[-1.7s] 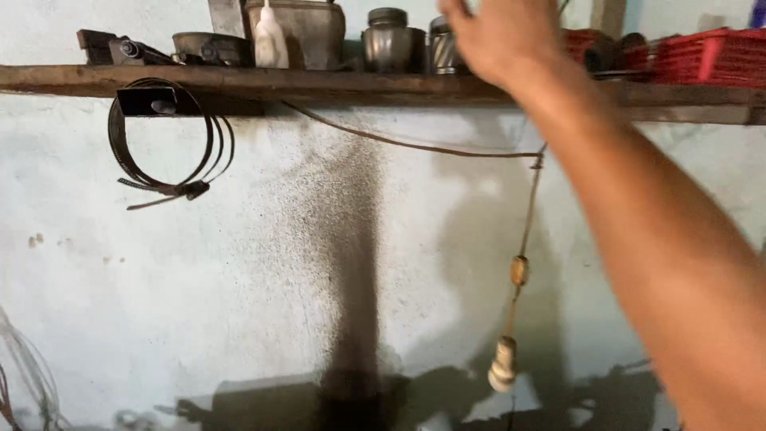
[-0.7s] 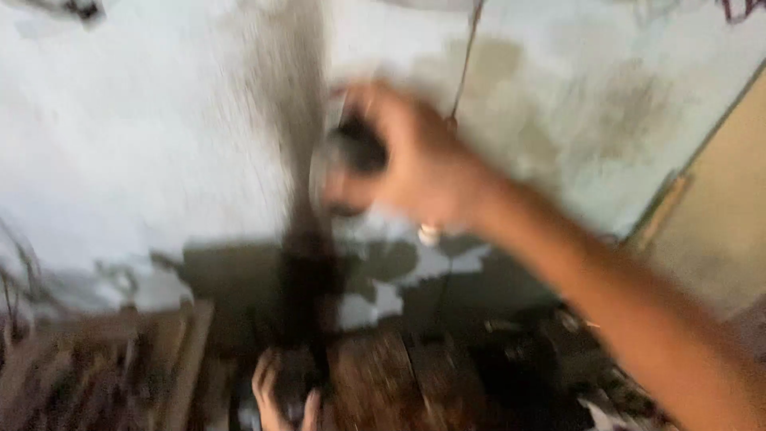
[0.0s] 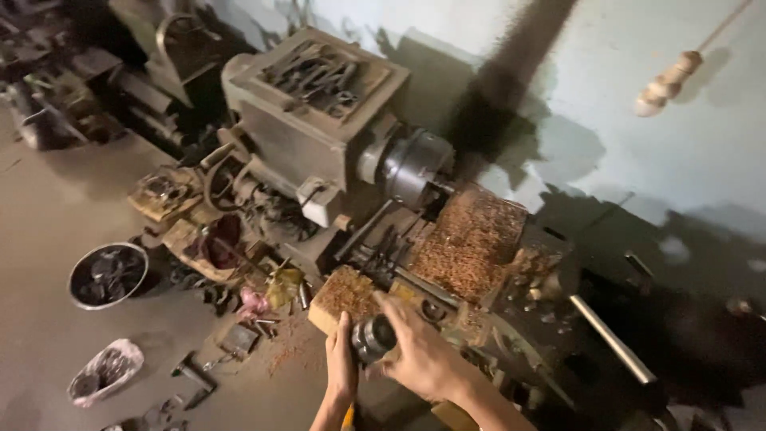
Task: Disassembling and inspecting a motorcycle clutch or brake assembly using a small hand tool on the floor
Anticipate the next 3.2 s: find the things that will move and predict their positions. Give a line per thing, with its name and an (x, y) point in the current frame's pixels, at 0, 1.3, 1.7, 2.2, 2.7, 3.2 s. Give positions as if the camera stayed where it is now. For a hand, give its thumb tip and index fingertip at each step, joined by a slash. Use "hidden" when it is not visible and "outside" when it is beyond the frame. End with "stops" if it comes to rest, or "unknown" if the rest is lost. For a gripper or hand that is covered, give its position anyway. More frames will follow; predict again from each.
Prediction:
stepped steel cylinder: (373, 338) (327, 361) (313, 369) (319, 371) (325, 390) (350, 359)
left hand: (344, 315)/(364, 335) (312, 358)/(306, 327) (288, 349)/(301, 328) (295, 350)/(304, 330) (323, 356)/(349, 365) (323, 343)/(338, 343)
right hand: (376, 356)/(376, 299) (361, 347)/(342, 350) (359, 357)/(343, 355) (340, 383)/(339, 366) (346, 404)/(336, 364) (350, 389)/(361, 339)

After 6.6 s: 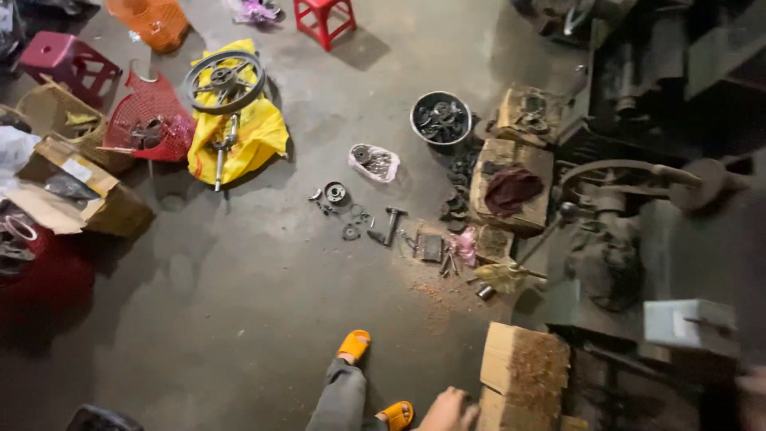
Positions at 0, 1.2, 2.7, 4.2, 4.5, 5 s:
left hand: (477, 410)/(467, 401) (346, 248)/(361, 255) (363, 260)/(366, 256) (354, 255)/(361, 248) (342, 240)/(360, 240) (347, 247)/(360, 247)

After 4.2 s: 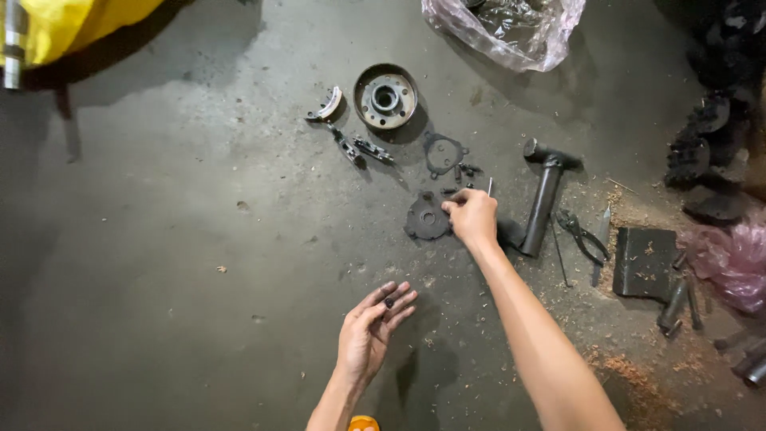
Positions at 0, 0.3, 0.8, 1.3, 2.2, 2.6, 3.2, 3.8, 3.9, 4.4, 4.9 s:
curved clutch shoe: (346, 146) (346, 146) (346, 146) (346, 146) (346, 146) (346, 146) (346, 146) (417, 281) (446, 295) (445, 304) (445, 304)
small black rubber dampers: (389, 303) (377, 302) (380, 305) (386, 313) (400, 306) (408, 305) hidden hidden hidden hidden hidden
left hand: (381, 307)/(394, 285) (353, 272)/(393, 269) (360, 284)/(389, 283) (384, 315)/(391, 307) (393, 313)/(395, 295) (402, 318)/(403, 309) (374, 205)/(357, 210) (401, 283)/(401, 278) (422, 299)/(421, 290) (422, 272)/(416, 260) (422, 267)/(415, 265)
right hand: (448, 207)/(451, 203) (440, 211)/(438, 206) (393, 315)/(387, 298) (430, 251)/(433, 244) (435, 262)/(445, 242) (423, 309)/(418, 301) (431, 252)/(434, 248) (428, 257)/(427, 243) (426, 270)/(430, 255) (461, 269)/(469, 264) (456, 270)/(460, 266)

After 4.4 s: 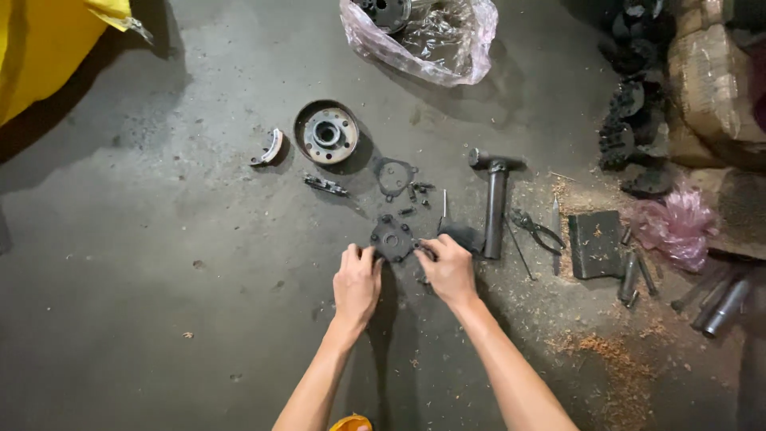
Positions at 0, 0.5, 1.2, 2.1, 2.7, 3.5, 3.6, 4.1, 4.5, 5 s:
curved clutch shoe: (326, 186) (326, 186) (326, 186) (393, 298) (375, 300) (359, 315) (351, 321) (342, 327) (343, 320) (349, 330)
black-handled pliers: (536, 231) (536, 231) (536, 231) (536, 231) (533, 221) (379, 306) (363, 298) (319, 313) (335, 300) (326, 320)
left hand: (381, 263)/(373, 253) (379, 259)/(372, 258) (357, 220)/(352, 200) (392, 312)/(392, 296) (384, 305)/(382, 293) (376, 326)/(382, 316) (376, 328)/(380, 317) (367, 331)/(373, 317) (362, 333)/(369, 316) (361, 342)/(369, 327)
right hand: (417, 253)/(423, 247) (411, 255)/(414, 250) (397, 279)/(396, 271) (401, 276)/(400, 263) (517, 226)/(531, 209) (434, 305)/(418, 285) (422, 294)/(414, 281) (417, 306)/(399, 280) (409, 292)/(398, 276) (410, 308)/(389, 287)

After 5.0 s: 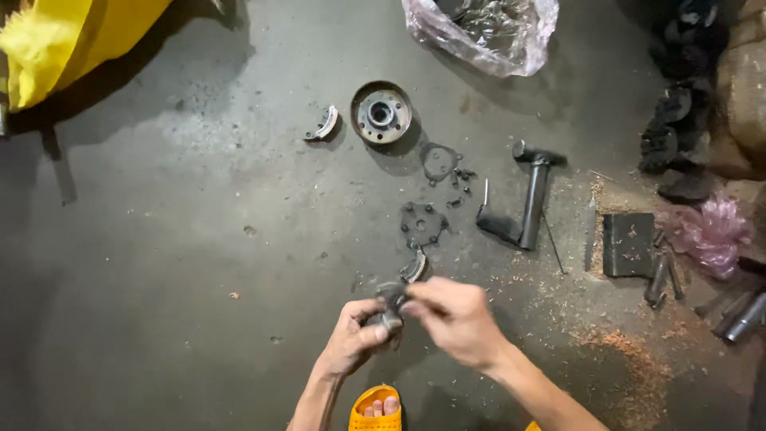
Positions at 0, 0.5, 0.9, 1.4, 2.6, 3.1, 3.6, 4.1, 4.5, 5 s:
curved clutch shoe: (385, 320) (385, 312) (392, 310) (379, 306) (386, 307) (381, 306) (380, 296) (382, 298) (385, 303) (378, 309)
black-handled pliers: (405, 297) (496, 245) (468, 291) (485, 272) (424, 299) (412, 298) (462, 296) (409, 306) (408, 296) (481, 331)
left hand: (383, 336)/(391, 322) (383, 333)/(391, 317) (386, 329)/(397, 311) (378, 328)/(389, 310) (399, 323)/(399, 309) (394, 317)/(391, 308) (373, 303)/(382, 278) (381, 305)/(387, 276) (380, 310)/(388, 280) (370, 316)/(384, 286)
right hand: (439, 305)/(422, 282) (478, 279)/(479, 257) (476, 298)/(468, 285) (478, 296)/(468, 274) (444, 313)/(439, 300) (448, 324)/(448, 301) (448, 309)/(438, 303) (428, 330)/(432, 323) (420, 313)/(421, 319) (430, 329)/(434, 324)

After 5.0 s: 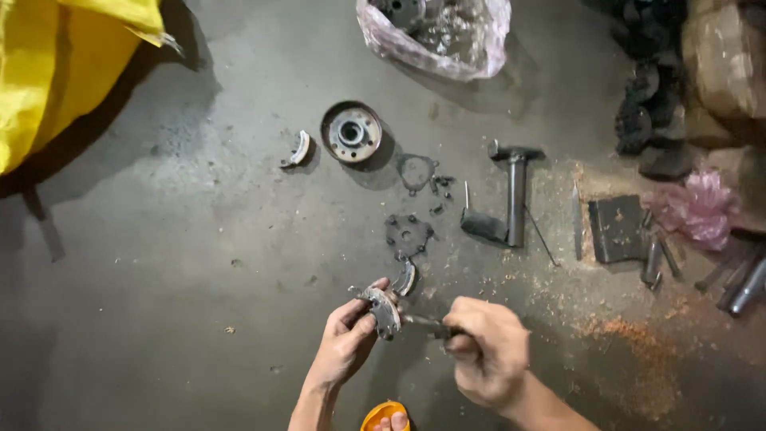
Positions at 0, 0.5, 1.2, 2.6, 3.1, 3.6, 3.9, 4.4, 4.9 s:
curved clutch shoe: (381, 311) (387, 311) (381, 307) (373, 298) (381, 302) (378, 302) (372, 301) (369, 309) (380, 295)
black-handled pliers: (431, 324) (394, 300) (552, 287) (452, 250) (411, 312) (413, 291) (407, 291) (466, 254) (414, 306)
left hand: (373, 319)/(385, 288) (381, 317)/(392, 286) (379, 316)/(385, 285) (371, 299)/(379, 279) (375, 299)/(392, 290) (374, 300)/(391, 288) (368, 300)/(388, 294) (362, 312)/(376, 286) (376, 299)/(384, 274)
right hand: (427, 326)/(430, 320) (408, 312)/(420, 315) (496, 297)/(493, 277) (459, 252)/(447, 262) (419, 321)/(415, 310) (428, 302)/(415, 291) (434, 309)/(419, 293) (445, 277)/(436, 270) (429, 319)/(417, 328)

